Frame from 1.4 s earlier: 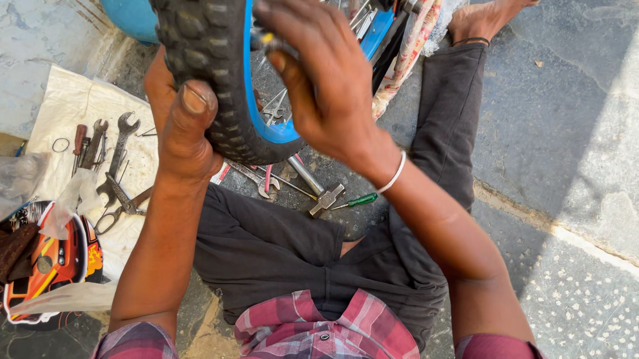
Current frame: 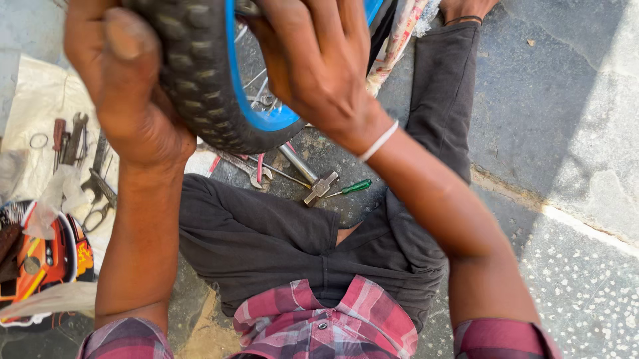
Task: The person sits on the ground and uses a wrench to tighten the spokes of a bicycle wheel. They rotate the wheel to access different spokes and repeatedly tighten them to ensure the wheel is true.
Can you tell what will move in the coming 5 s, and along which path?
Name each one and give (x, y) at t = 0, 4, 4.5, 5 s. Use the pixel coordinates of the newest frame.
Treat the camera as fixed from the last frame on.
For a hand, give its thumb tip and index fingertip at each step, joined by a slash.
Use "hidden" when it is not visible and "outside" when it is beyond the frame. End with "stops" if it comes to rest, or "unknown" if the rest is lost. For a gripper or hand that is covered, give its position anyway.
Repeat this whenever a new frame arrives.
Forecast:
left hand: (142, 57)/outside (137, 37)/(172, 15) (100, 29)/outside (170, 119)/(195, 53)

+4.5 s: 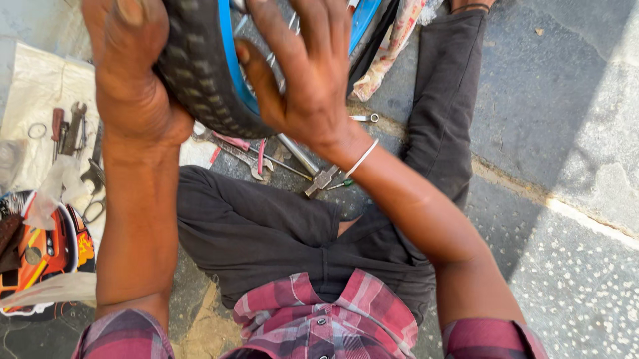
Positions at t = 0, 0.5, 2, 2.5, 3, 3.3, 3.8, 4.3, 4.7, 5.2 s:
bicycle wheel with blue rim and black tire: (245, 55) (233, 61) (232, 55) (245, 56) (277, 83) (294, 72) (310, 61) (274, 71) (260, 77) (249, 65)
small round metal spoke wrench: hidden hidden (242, 21) (255, 18) (409, 87) (392, 57) (390, 107) outside outside outside
left hand: (83, 12)/outside (161, 108)/(186, 40) (121, 44)/(161, 43) outside/(206, 6) (250, 32)/(260, 33) (247, 90)/(257, 95) (304, 67)/(309, 65) (287, 153)/(292, 148) (303, 136)/(290, 120) (273, 113)/(237, 89)

